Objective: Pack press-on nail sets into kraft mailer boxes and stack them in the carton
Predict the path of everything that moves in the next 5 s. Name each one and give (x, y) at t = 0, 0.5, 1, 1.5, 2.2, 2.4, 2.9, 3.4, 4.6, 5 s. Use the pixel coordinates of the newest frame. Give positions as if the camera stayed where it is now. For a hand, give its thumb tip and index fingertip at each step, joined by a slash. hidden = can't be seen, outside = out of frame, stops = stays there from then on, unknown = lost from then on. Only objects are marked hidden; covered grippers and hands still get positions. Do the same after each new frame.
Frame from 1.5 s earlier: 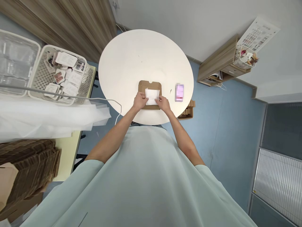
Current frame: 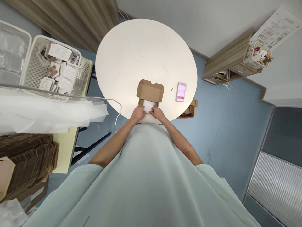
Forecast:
kraft mailer box: (150, 97) (150, 98) (152, 94) (152, 100) (152, 104) stops
left hand: (145, 111)/(146, 107) (142, 94)/(136, 85) (145, 91)/(141, 80) (145, 104)/(144, 94) (142, 112)/(144, 107) (141, 113)/(143, 108) (141, 111)/(142, 105) (142, 109)/(141, 103) (145, 107)/(144, 103) (145, 107)/(143, 103)
right hand: (151, 112)/(151, 113) (161, 95)/(164, 92) (161, 89)/(167, 83) (162, 106)/(162, 99) (160, 114)/(159, 111) (158, 115)/(159, 112) (160, 113)/(159, 111) (160, 111)/(160, 109) (163, 107)/(162, 103) (162, 107)/(162, 102)

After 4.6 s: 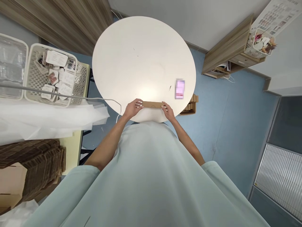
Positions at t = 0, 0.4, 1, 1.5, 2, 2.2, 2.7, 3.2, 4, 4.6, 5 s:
kraft mailer box: (152, 105) (152, 105) (159, 108) (165, 111) (184, 126) (189, 129) (199, 126) (207, 112) (188, 102) (183, 99) (183, 99)
left hand: (144, 107)/(143, 103) (144, 107)/(142, 102) (151, 113)/(148, 111) (156, 117)/(155, 116) (174, 130)/(173, 128) (179, 131)/(178, 129) (188, 127)/(187, 125) unknown
right hand: (162, 106)/(161, 102) (162, 105)/(161, 100) (169, 112)/(168, 109) (173, 115)/(174, 115) (191, 134)/(192, 131) (197, 137)/(197, 135) (206, 133)/(206, 131) (207, 117)/(208, 115) (186, 106)/(187, 106) (182, 102)/(183, 102) (192, 108)/(192, 107)

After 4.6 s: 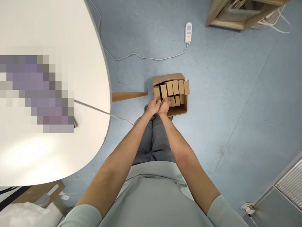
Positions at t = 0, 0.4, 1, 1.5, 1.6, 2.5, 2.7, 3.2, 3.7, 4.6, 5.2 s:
left hand: (160, 101)/(159, 98) (164, 122)/(164, 118) (165, 212)/(164, 170) outside outside outside unknown
right hand: (159, 99)/(161, 98) (164, 120)/(166, 117) (195, 192)/(195, 171) outside unknown

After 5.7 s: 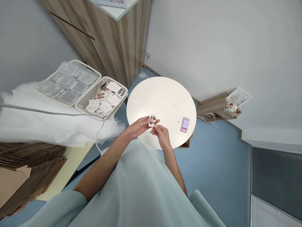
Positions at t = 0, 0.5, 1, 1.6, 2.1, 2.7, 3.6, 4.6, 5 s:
card of dark red press-on nails: (152, 120) (149, 120) (149, 118) (149, 122) (145, 120) (150, 118) (151, 120) stops
left hand: (152, 118)/(156, 119) (154, 120)/(151, 115) (146, 117)/(144, 117) (147, 122)/(151, 117) (148, 120)/(146, 114) (146, 115)/(145, 113) (147, 119)/(146, 117) (151, 129)/(151, 122) (148, 124)/(146, 120)
right hand: (155, 123)/(153, 127) (150, 125)/(149, 127) (154, 121)/(154, 125) (149, 125)/(149, 129) (145, 125)/(145, 127) (155, 121)/(155, 124) (159, 119)/(158, 121) (155, 119)/(155, 119) (156, 117)/(156, 122)

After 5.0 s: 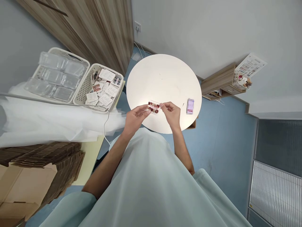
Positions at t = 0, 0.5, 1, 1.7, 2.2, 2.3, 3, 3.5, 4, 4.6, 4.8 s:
card of dark red press-on nails: (153, 107) (154, 108) (155, 110) (161, 111) (159, 117) (158, 116) (147, 111) (142, 111) (139, 110) stops
clear hinged plastic case: hidden hidden hidden hidden hidden hidden hidden hidden hidden (56, 78) (61, 73)
left hand: (152, 111)/(149, 107) (150, 108)/(148, 108) (153, 106)/(151, 111) (167, 110)/(160, 106) (165, 114)/(160, 113) (162, 114)/(158, 115) (143, 110)/(140, 107) (118, 109)/(118, 106) (89, 102)/(86, 98) (78, 76)/(60, 68) (81, 69)/(68, 63)
right hand: (160, 102)/(160, 107) (162, 102)/(162, 107) (164, 109)/(163, 111) (169, 117)/(169, 111) (165, 122)/(166, 106) (166, 122)/(168, 103) (142, 114)/(143, 96) (138, 113)/(136, 97) (119, 105)/(119, 87) (102, 105)/(98, 86) (103, 104)/(100, 85)

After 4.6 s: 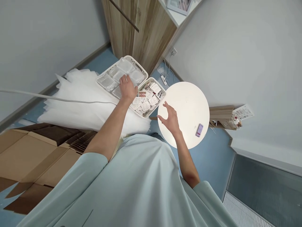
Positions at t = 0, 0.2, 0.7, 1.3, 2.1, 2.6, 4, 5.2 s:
clear hinged plastic case: (126, 80) (130, 77) (132, 76) (140, 82) (188, 127) (195, 134) (187, 136) (190, 132)
left hand: (143, 85)/(131, 73) (147, 81)/(137, 71) (148, 81)/(136, 71) (149, 83)/(144, 79) (192, 127)/(185, 123) (200, 133)/(196, 130) (192, 141)/(185, 127) (189, 136)/(184, 123)
right hand: (159, 114)/(163, 101) (160, 114)/(165, 101) (163, 117)/(166, 109) (166, 117)/(167, 109) (184, 132)/(190, 121) (194, 142)/(200, 126) (190, 143)/(185, 132) (199, 130)/(192, 131)

